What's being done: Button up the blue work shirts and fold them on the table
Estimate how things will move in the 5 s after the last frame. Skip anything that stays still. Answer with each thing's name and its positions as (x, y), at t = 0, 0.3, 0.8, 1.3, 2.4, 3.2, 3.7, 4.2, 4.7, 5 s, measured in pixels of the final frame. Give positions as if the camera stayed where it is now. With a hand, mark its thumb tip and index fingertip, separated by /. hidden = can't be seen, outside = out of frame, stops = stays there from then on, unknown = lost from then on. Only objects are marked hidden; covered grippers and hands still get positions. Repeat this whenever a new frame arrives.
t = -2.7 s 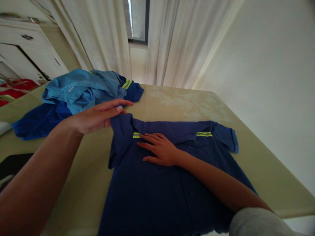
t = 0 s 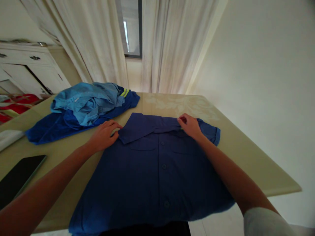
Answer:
left hand: (119, 133)/(124, 130) (155, 128)/(159, 125) (193, 126)/(191, 121) (192, 127)/(195, 126) (187, 122)/(185, 122) (185, 121)/(182, 122) (188, 123)/(182, 125) (187, 122)/(183, 126) (186, 121)/(182, 123) (181, 121)/(181, 120)
right hand: (178, 120)/(178, 120) (208, 125)/(215, 125) (209, 129)/(218, 126) (212, 127)/(216, 130) (179, 141)/(176, 133) (196, 132)/(195, 129) (197, 136)/(199, 133) (194, 131)/(196, 126) (183, 130)/(186, 120) (183, 129)/(187, 121)

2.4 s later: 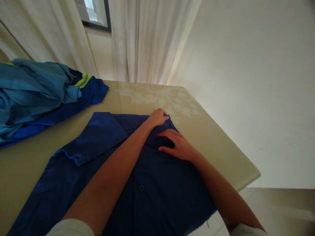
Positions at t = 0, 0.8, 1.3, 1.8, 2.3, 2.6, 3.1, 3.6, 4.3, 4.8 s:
navy blue work shirt: (138, 177) (138, 177) (137, 177) (137, 177) (138, 176) (137, 174) (135, 171) (133, 186) (139, 181) (132, 195)
left hand: (168, 118)/(167, 118) (167, 117)/(163, 119) (170, 121)/(164, 122) (168, 119)/(164, 123) (168, 118)/(164, 119) (162, 118)/(163, 117) (111, 131)/(106, 117) (98, 176)/(103, 148) (95, 230)/(104, 186) outside
right hand: (160, 147)/(157, 136) (178, 129)/(177, 126) (179, 135)/(181, 130) (177, 130)/(178, 124) (165, 130)/(168, 117) (164, 129)/(168, 117) (160, 130)/(162, 119) (158, 176)/(158, 147) (175, 196)/(169, 165) (204, 215)/(201, 205)

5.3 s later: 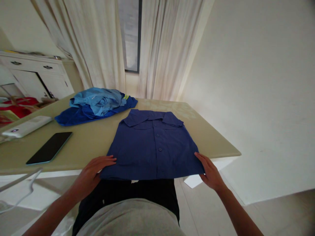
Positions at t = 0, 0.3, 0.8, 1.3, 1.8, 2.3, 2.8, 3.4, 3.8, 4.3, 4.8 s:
navy blue work shirt: (153, 142) (152, 146) (149, 131) (148, 143) (150, 142) (149, 140) (148, 141) (149, 142) (148, 143) stops
left hand: (102, 170)/(115, 163) (100, 168)/(105, 165) (113, 121)/(111, 123) (107, 152)/(107, 143) (123, 130)/(119, 130) (118, 128)/(114, 122) (135, 142)/(136, 132) (134, 147)/(133, 140) (132, 130)/(130, 125) (125, 130)/(123, 121) (126, 130)/(124, 126)
right hand: (200, 168)/(195, 153) (214, 161)/(211, 160) (184, 122)/(186, 125) (192, 148)/(190, 143) (179, 130)/(180, 131) (183, 127)/(183, 128) (161, 136)/(161, 127) (170, 138)/(173, 131) (157, 130)/(160, 124) (168, 127)/(171, 123) (168, 127)/(171, 123)

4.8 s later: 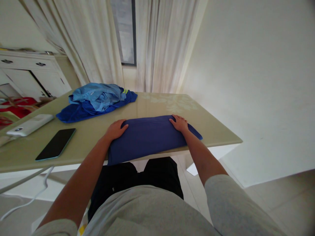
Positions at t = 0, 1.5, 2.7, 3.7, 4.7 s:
navy blue work shirt: (151, 136) (154, 134) (191, 108) (182, 93) (182, 93)
light blue work shirt: (97, 96) (97, 96) (97, 96) (101, 93) (152, 131)
left hand: (128, 124)/(126, 120) (119, 117)/(122, 123) (127, 121)/(126, 119) (107, 92)/(107, 93) (130, 118)/(133, 119)
right hand: (170, 119)/(172, 115) (132, 163)/(126, 148) (179, 111)/(179, 109) (157, 121)/(155, 116) (175, 106)/(174, 109)

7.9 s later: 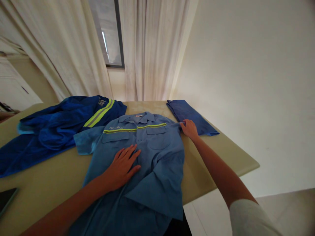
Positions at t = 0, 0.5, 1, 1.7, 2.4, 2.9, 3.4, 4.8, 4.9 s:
light blue work shirt: (138, 161) (138, 162) (142, 164) (154, 164) (153, 166) (145, 162) (144, 162) (138, 159) (138, 160)
right hand: (180, 124)/(182, 121) (177, 116)/(177, 113) (186, 117)/(181, 117) (143, 135)/(145, 127) (143, 135)/(145, 127) (138, 127)/(140, 121) (137, 123)/(140, 118) (170, 207)/(164, 184) (171, 197)/(167, 181)

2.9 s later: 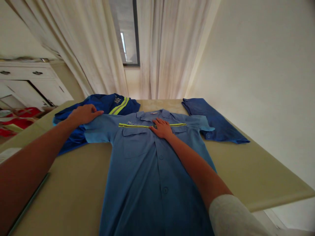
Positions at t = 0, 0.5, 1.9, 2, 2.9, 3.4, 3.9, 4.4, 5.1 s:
light blue work shirt: (157, 164) (155, 163) (148, 161) (149, 162) (153, 172) (159, 176) (162, 183) (163, 167) (160, 166)
right hand: (150, 127)/(153, 121) (150, 123)/(153, 118) (182, 224)/(176, 196) (184, 212)/(179, 192) (226, 208)/(218, 186) outside/(249, 204) (175, 171)/(178, 166) (164, 148)/(162, 145) (160, 149)/(160, 146)

